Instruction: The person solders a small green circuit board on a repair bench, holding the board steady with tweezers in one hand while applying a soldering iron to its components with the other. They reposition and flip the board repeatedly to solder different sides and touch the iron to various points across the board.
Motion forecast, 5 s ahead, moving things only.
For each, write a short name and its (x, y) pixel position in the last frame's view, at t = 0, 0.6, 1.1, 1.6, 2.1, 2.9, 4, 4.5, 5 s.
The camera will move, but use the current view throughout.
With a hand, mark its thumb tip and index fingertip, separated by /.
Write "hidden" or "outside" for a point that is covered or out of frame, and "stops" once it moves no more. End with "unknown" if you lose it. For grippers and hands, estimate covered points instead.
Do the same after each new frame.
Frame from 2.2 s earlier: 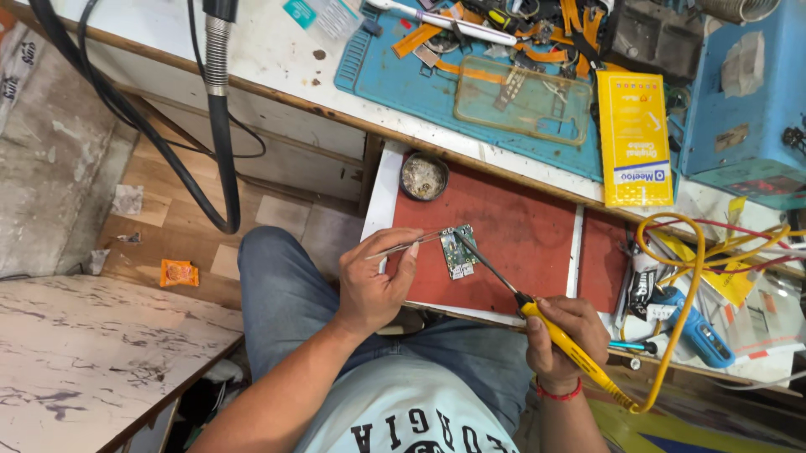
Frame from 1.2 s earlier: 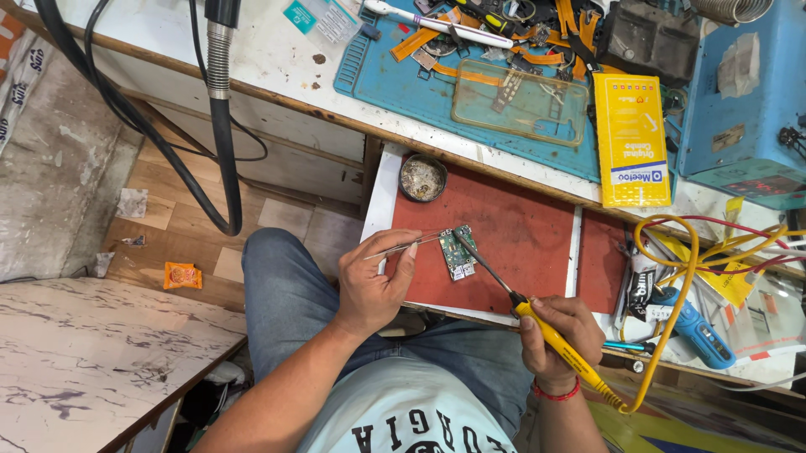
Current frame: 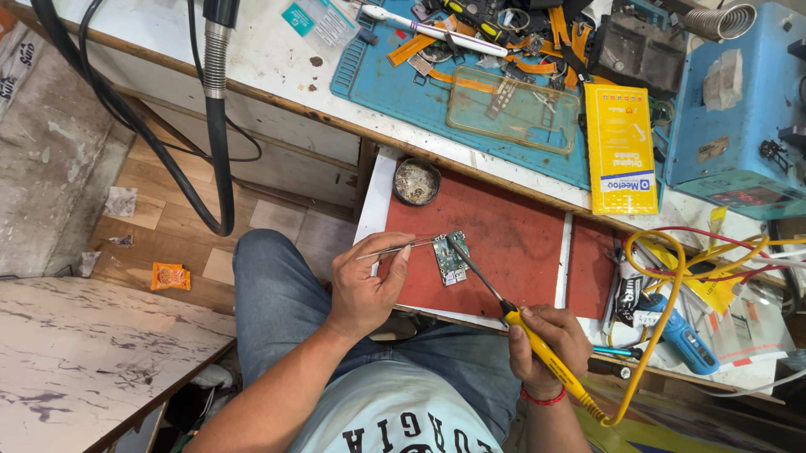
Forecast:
yellow soldering iron: (534, 340) (532, 340) (531, 337) (531, 338) (543, 339) (605, 328) (497, 287) (540, 355) (520, 348)
metal tweezers: (394, 249) (394, 250) (397, 251) (397, 250) (403, 242) (399, 244) (392, 257) (388, 264) (388, 265)
small green circuit board: (451, 258) (452, 254) (455, 254) (455, 253) (470, 254) (465, 257) (450, 271) stops
left hand: (408, 250)/(408, 236) (406, 250)/(407, 236) (409, 250)/(410, 236) (409, 250)/(410, 236) (413, 245)/(418, 230) (408, 248)/(411, 234) (400, 260)/(404, 245) (399, 265)/(401, 252) (400, 267)/(404, 254)
right hand: (520, 321)/(528, 312) (516, 319)/(525, 310) (517, 317)/(525, 309) (517, 318)/(524, 310) (527, 321)/(539, 310) (596, 310)/(608, 305) (478, 267)/(488, 260) (529, 339)/(534, 329) (506, 330)/(514, 320)

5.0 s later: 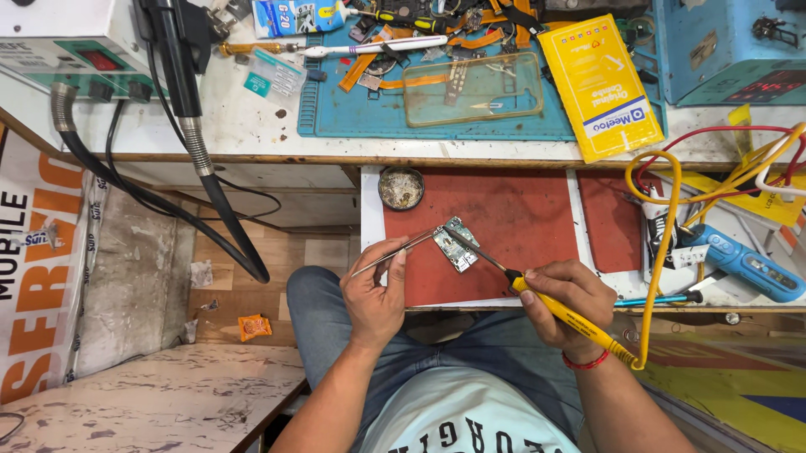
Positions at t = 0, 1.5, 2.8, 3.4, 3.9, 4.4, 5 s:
yellow soldering iron: (545, 301) (543, 305) (550, 314) stops
right hand: (526, 286)/(532, 275) (526, 293)/(528, 281) (530, 297)/(536, 288) stops

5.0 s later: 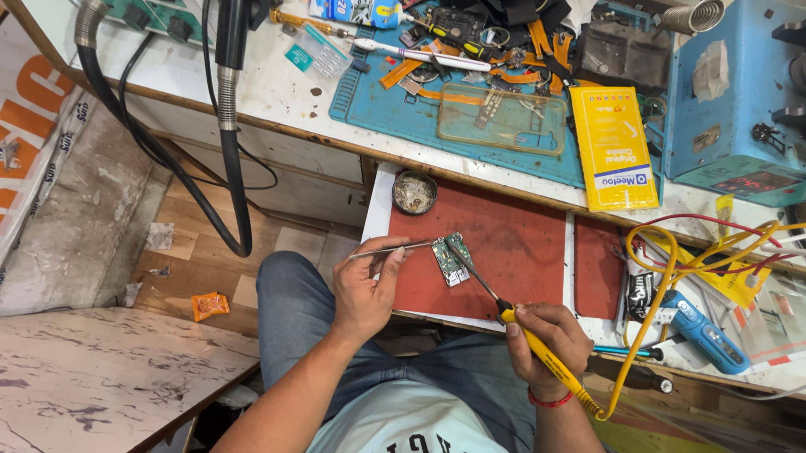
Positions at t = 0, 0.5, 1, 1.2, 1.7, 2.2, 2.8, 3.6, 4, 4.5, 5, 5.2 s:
yellow soldering iron: (529, 337) (526, 332) (512, 354) (514, 350) (517, 347) (510, 339) (520, 341) (514, 338) (514, 340) (511, 331) stops
metal tweezers: (390, 249) (391, 245) (383, 270) (383, 266) (392, 267) (388, 262) (394, 256) (390, 257) stops
small green circuit board: (453, 258) (449, 259) (438, 287) (437, 283) (446, 282) (441, 277) (444, 271) (440, 273) (439, 273) (436, 268) stops
left hand: (400, 250)/(403, 239) (398, 246)/(401, 235) (391, 272)/(395, 260) (390, 268)/(395, 259) (399, 269)/(402, 258) (396, 266)/(400, 256) (402, 259)/(405, 249) (399, 262)/(403, 254) (396, 260)/(399, 251) stops
right hand: (514, 318)/(521, 310) (513, 314)/(519, 308) (496, 335)/(506, 329) (500, 329)/(507, 325) (502, 329)/(510, 323) (497, 323)/(504, 317) (509, 322)/(516, 315) (499, 320)/(507, 314) (501, 321)/(509, 317) (497, 314)/(506, 310) stops

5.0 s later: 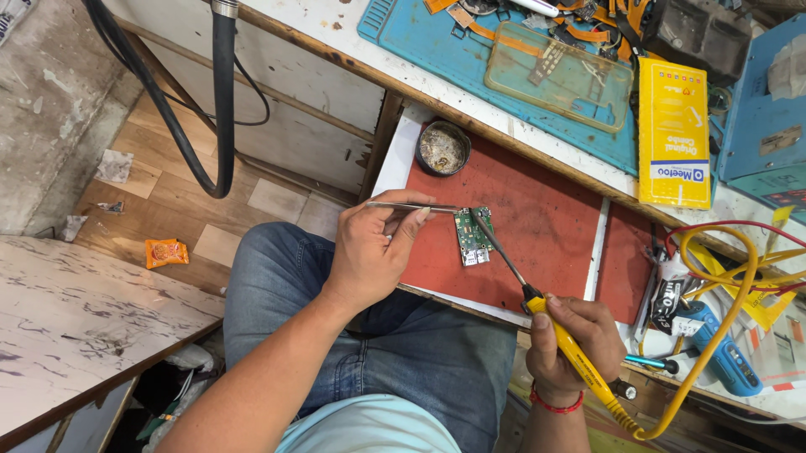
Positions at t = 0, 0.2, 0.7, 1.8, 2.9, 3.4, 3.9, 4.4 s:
yellow soldering iron: (558, 332) (559, 333) (562, 334) (524, 317) (626, 338) (633, 333) (628, 335) (614, 346)
metal tweezers: (411, 206) (413, 206) (413, 208) (393, 188) (480, 223) (517, 180) (442, 240) (462, 255)
small green circuit board: (474, 235) (475, 235) (476, 235) (452, 203) (522, 222) (523, 220) (505, 227) (496, 232)
left hand: (422, 210)/(428, 200) (423, 210)/(429, 200) (422, 212)/(429, 200) (402, 191)/(405, 179) (491, 233)/(496, 220) (533, 192)/(537, 180) (448, 237)/(457, 225) (468, 265)/(487, 252)
right hand: (542, 308)/(554, 303) (543, 308)/(555, 303) (546, 312)/(558, 305) (508, 301)/(525, 294) (618, 332)/(626, 320) (631, 325)/(638, 312) (625, 327)/(633, 314) (608, 340)/(612, 334)

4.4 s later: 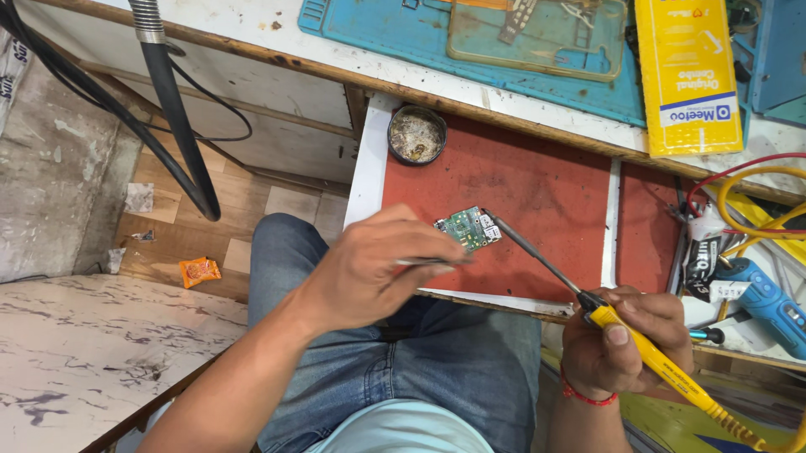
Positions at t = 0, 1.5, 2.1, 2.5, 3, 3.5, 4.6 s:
yellow soldering iron: (632, 338) (634, 331) (633, 333) (632, 332) (635, 333) (633, 333) (578, 355)
metal tweezers: (431, 262) (443, 239) (456, 260) (459, 258) (465, 263) (415, 239) (313, 248)
small green circuit board: (467, 230) (476, 217) (469, 220) (467, 219) (469, 216) (449, 200) (417, 210)
left hand: (441, 272)/(457, 256) (461, 243)/(471, 221) (465, 262)/(475, 241) (465, 261)/(476, 240) (464, 262)/(479, 240) (427, 233)/(427, 218) (323, 251)/(334, 241)
right hand: (624, 333)/(630, 324) (621, 322)/(614, 320) (624, 325)/(626, 316) (618, 323)/(607, 325) (621, 323)/(609, 319) (629, 325)/(634, 309) (566, 342)/(574, 326)

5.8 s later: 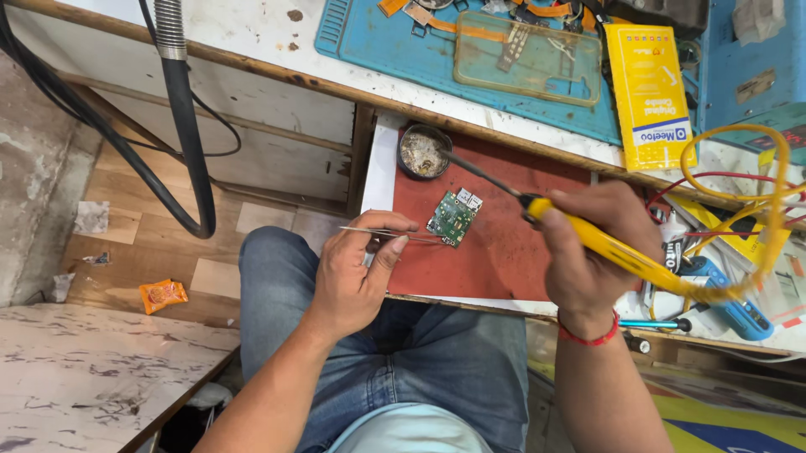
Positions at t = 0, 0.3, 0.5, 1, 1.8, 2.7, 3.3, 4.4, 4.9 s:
yellow soldering iron: (577, 230) (613, 307) (608, 321) (607, 321) (608, 342) (597, 357) (597, 367) (598, 363) (599, 360)
metal tweezers: (390, 234) (395, 234) (403, 234) (412, 230) (416, 238) (415, 251) (415, 255) (422, 251) (423, 250)
small green circuit board: (455, 216) (455, 216) (461, 218) (469, 215) (474, 223) (486, 237) (485, 243) (491, 237) (492, 238)
left hand: (403, 236)/(405, 228) (406, 238)/(408, 228) (415, 239)/(417, 229) (424, 234)/(427, 225) (427, 243)/(430, 235) (425, 254)/(426, 240) (427, 260)/(426, 248) (431, 256)/(432, 243) (433, 255)/(432, 244)
right hand: (550, 210)/(561, 205) (599, 297)/(602, 282) (594, 312)/(596, 300) (590, 311)/(594, 301) (598, 330)/(601, 322) (586, 342)/(590, 334) stops

